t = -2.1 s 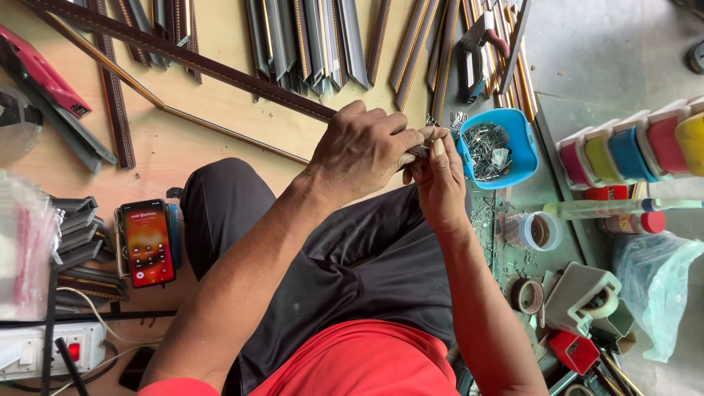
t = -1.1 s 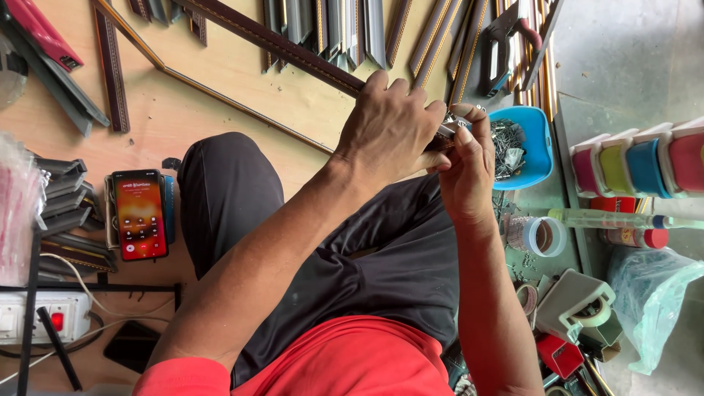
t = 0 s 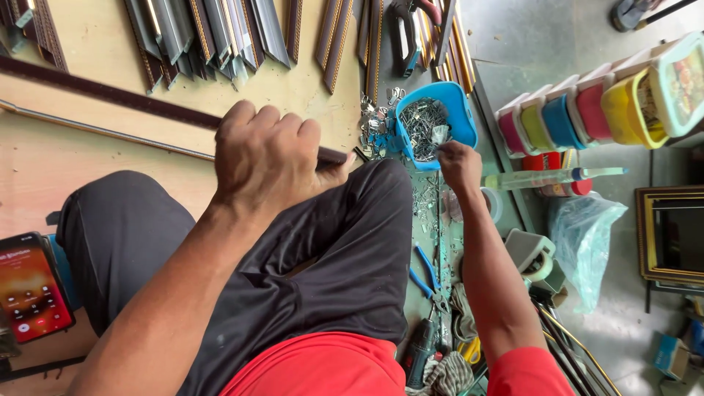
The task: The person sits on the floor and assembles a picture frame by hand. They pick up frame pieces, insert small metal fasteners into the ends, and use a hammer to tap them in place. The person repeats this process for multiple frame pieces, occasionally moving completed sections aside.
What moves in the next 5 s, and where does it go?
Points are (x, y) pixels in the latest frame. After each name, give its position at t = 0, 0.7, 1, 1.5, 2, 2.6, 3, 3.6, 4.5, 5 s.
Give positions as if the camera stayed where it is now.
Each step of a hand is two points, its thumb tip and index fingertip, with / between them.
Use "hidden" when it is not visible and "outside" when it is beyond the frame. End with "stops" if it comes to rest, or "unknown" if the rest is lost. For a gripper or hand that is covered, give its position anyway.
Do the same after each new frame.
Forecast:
dark brown picture frame with gold trim: (143, 103) (145, 101) (125, 103) (115, 101) (136, 102) (168, 104) (165, 106) (150, 109) (144, 118) (112, 117)
small metal nail: hidden hidden (434, 147) (384, 148) (334, 146) (337, 148) (332, 150) hidden hidden hidden
left hand: (356, 154)/(295, 155) (353, 148)/(292, 153) (357, 155)/(293, 158) (357, 170)/(299, 157) (359, 158)/(302, 154) (338, 140)/(304, 149) (349, 147)/(302, 151) (354, 161)/(306, 156) (361, 157)/(300, 156) (360, 165)/(297, 166)
right hand: (440, 150)/(440, 146) (434, 127)/(437, 126) (451, 139)/(453, 141) (406, 148)/(408, 133) (350, 144)/(344, 145) (351, 141)/(343, 141) (347, 146)/(343, 144) (331, 174)/(341, 98) (391, 272)/(400, 251) (446, 240)/(438, 222)

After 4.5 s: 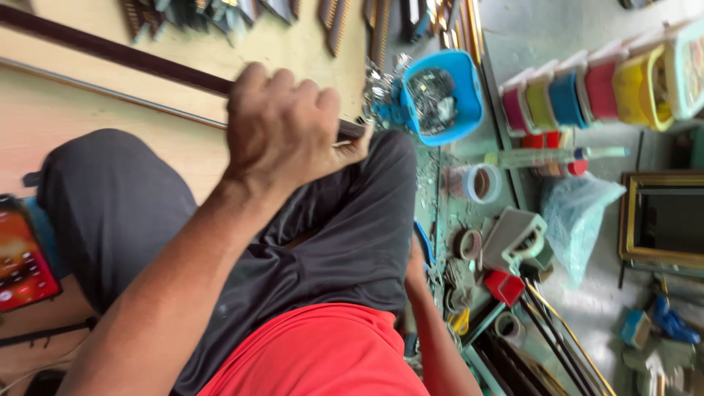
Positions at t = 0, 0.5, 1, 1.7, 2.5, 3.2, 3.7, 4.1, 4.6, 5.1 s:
dark brown picture frame with gold trim: (137, 61) (99, 57) (129, 58) (109, 71) (113, 61) (129, 52) (147, 20) (116, 84) (329, 211) (314, 206)
hammer with wooden handle: hidden (482, 166) (509, 158) (467, 160) (413, 156) (440, 191) hidden hidden hidden hidden
left hand: (378, 121)/(312, 118) (377, 130)/(308, 128) (372, 128)/(307, 124) (372, 137)/(306, 126) (375, 145)/(310, 134) (365, 117)/(312, 128) (341, 88)/(341, 83) outside outside/(8, 16) (14, 69)/(45, 57)
right hand: (390, 246)/(399, 226) (458, 215)/(450, 196) (494, 201)/(505, 176) (501, 214)/(493, 192) (435, 203)/(435, 162) (438, 219)/(444, 210) (412, 271)/(418, 246) (455, 186)/(464, 164) (561, 189)/(555, 161) (500, 175)/(507, 152)

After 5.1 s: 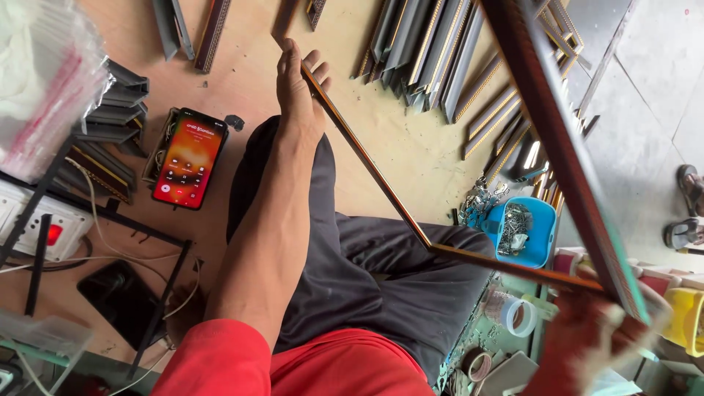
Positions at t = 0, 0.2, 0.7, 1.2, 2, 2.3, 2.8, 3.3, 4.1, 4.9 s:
dark brown picture frame with gold trim: (431, 246) (438, 207) (405, 65) (371, 57) (388, 52) (384, 54) (386, 50) (387, 50) (379, 48) (384, 55)
left hand: (288, 44)/(293, 43) (305, 44)/(285, 51) (464, 185)/(499, 161) (478, 176)/(480, 179) (487, 191)/(495, 175) (499, 187)/(504, 177) (488, 178)/(497, 166) (469, 207)/(461, 156) (498, 206)/(462, 166) (490, 188)/(461, 163)
right hand: (616, 307)/(620, 292) (521, 239)/(535, 221) (477, 208)/(483, 192) (474, 206)/(471, 194) (515, 192)/(478, 178) (515, 191)/(486, 168) (511, 180)/(484, 166) (512, 178)/(492, 156) (480, 190)/(500, 181) (543, 201)/(553, 182)

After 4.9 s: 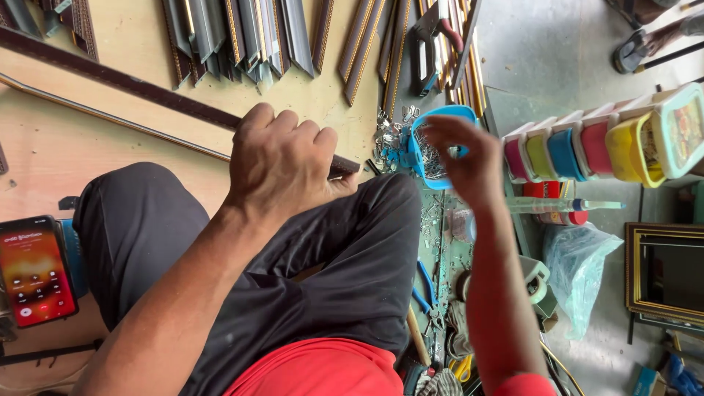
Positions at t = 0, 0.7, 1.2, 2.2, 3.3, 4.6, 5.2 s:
dark brown picture frame with gold trim: (148, 93) (163, 83) (137, 94) (177, 93) (136, 90) (151, 100) (149, 113)
hammer with wooden handle: (418, 339) (418, 339) (418, 339) (418, 339) (418, 339) (445, 290) (447, 222)
small metal nail: hidden hidden (460, 149) (351, 159) hidden hidden hidden
left hand: (355, 166)/(311, 157) (364, 148)/(310, 156) (363, 166)/(309, 161) (371, 191)/(323, 162) (375, 194)/(319, 167) (364, 162)/(323, 160) (372, 188)/(313, 173)
right hand: (430, 142)/(429, 119) (437, 140)/(444, 136) (463, 140)/(469, 145) (372, 163)/(369, 161) (349, 187)/(367, 122) (442, 279)/(443, 276) (497, 264)/(514, 227)

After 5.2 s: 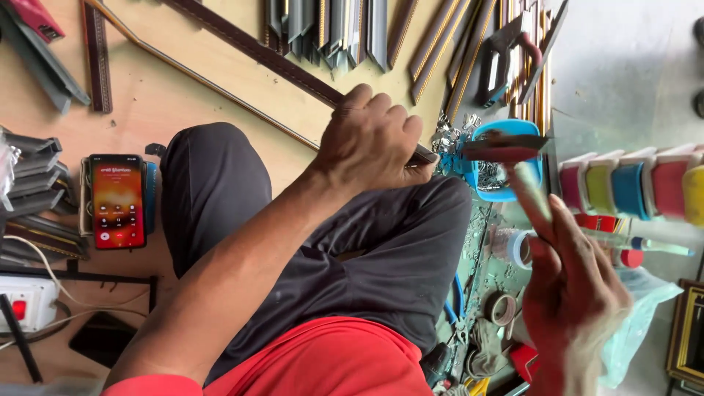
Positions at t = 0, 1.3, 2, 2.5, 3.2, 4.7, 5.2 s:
dark brown picture frame with gold trim: (264, 57) (306, 60) (300, 68) (298, 51) (584, 65) hidden hidden
hammer with wooden handle: (530, 198) (627, 197) (500, 193) (485, 250) (446, 350) (446, 350) hidden
left hand: (445, 166)/(389, 143) (444, 157)/(394, 138) (445, 160)/(400, 140) (419, 159)/(401, 114) (555, 104)/(565, 96) (340, 148)/(345, 149) (342, 146)/(338, 148)
right hand: (569, 255)/(594, 221) (586, 247)/(569, 224) (568, 235)/(560, 207) (477, 275)/(486, 264) (457, 241)/(520, 218) unknown

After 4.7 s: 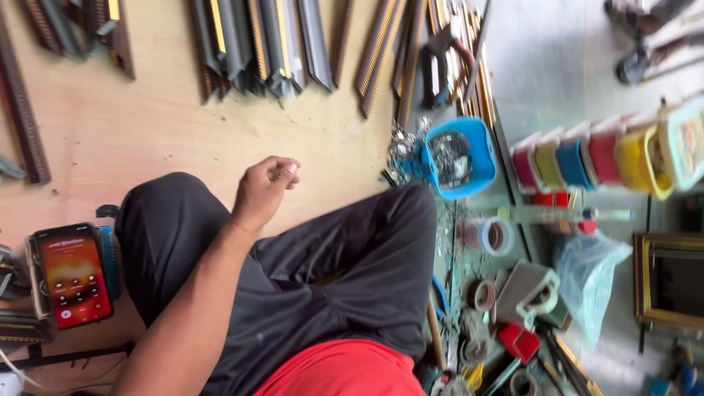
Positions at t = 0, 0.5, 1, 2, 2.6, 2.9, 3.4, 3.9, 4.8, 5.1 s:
L-shaped brown and gold frame half: (410, 61) (410, 61) (410, 61) outside outside outside (539, 41) outside (128, 158) (22, 102)
L-shaped brown and gold frame half: (398, 55) (398, 55) (398, 55) outside outside outside outside outside (374, 253) (284, 270)
L-shaped brown and gold frame half: (343, 42) (343, 42) (343, 42) (343, 42) (343, 42) outside outside stops
left hand: (293, 167)/(297, 167) (294, 163)/(291, 165) (305, 160)/(303, 166) (312, 160)/(310, 166) (308, 156)/(308, 163) (333, 166)/(325, 168) (366, 166)/(361, 155) (351, 153)/(346, 140) (311, 128)/(303, 119) (168, 46)/(175, 44)

